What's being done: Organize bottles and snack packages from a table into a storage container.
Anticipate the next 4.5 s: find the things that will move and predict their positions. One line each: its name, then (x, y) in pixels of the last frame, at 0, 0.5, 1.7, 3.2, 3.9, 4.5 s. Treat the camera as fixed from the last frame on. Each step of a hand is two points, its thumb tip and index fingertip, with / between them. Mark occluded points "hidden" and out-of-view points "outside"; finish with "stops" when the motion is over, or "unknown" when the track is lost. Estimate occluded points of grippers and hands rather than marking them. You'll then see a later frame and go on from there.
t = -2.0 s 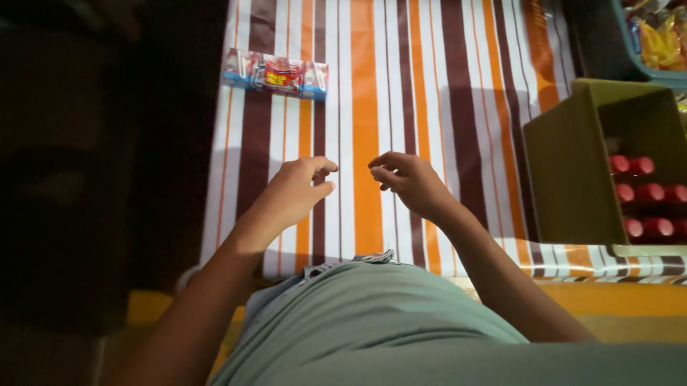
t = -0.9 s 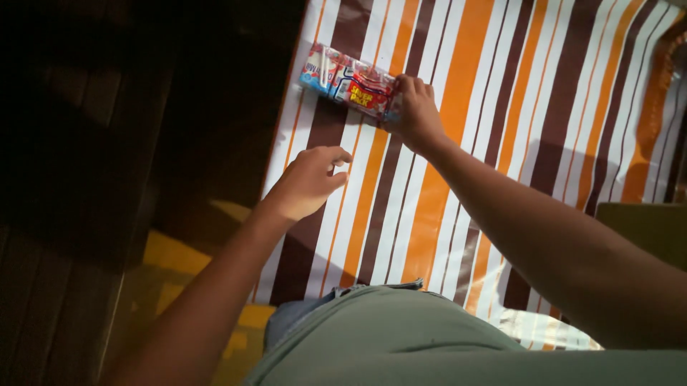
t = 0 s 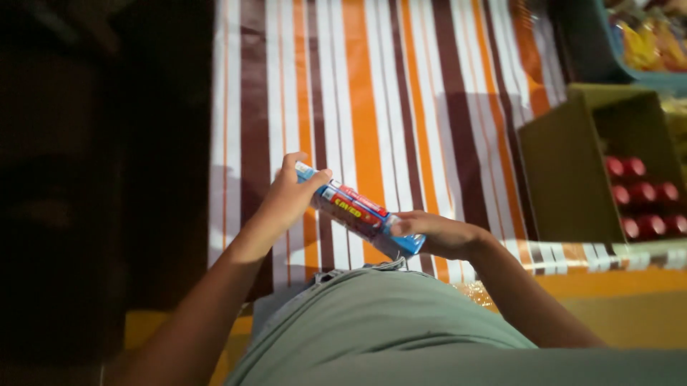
red and blue drink carton multipack: (357, 212) (466, 227) outside outside outside outside
left hand: (328, 172)/(306, 157) (418, 209)/(385, 200) (639, 264)/(634, 194) outside/(627, 182) (620, 187)/(610, 158) (648, 165)/(661, 119)
right hand: (395, 228)/(375, 227) (518, 202)/(487, 216) outside/(680, 201) outside outside outside

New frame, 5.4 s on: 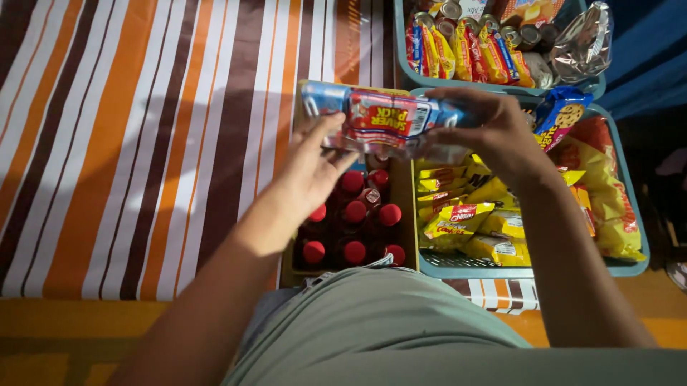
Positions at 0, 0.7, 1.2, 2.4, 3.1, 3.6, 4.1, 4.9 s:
red and blue drink carton multipack: (384, 120) (367, 100) (363, 108) (371, 114) (381, 108) (382, 106) (386, 102) (400, 93)
left hand: (338, 120)/(332, 117) (344, 117)/(344, 121) (349, 126)/(343, 93) (348, 129)/(352, 107) (371, 127)/(366, 101) (362, 132)/(354, 117) (356, 125)/(350, 108) (359, 159)/(364, 160)
right hand: (434, 138)/(428, 98) (397, 103)/(387, 69) (377, 116)/(367, 85) (375, 112)/(377, 78) (381, 101)/(369, 69) (386, 91)/(384, 66) (401, 84)/(398, 72) (398, 202)/(381, 194)

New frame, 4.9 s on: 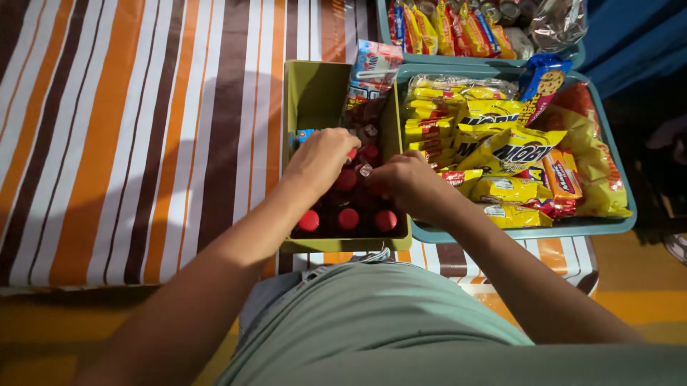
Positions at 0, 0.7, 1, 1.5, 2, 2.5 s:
left hand: (345, 153)/(350, 153) (345, 184)/(357, 179) (361, 185)/(363, 173) (362, 183)/(362, 169) (369, 176)/(367, 161) (422, 146)/(417, 128)
right hand: (386, 194)/(369, 187) (386, 222)/(381, 214) (389, 215)/(383, 206) (403, 208)/(402, 192) (440, 193)/(442, 179) (478, 165)/(469, 153)

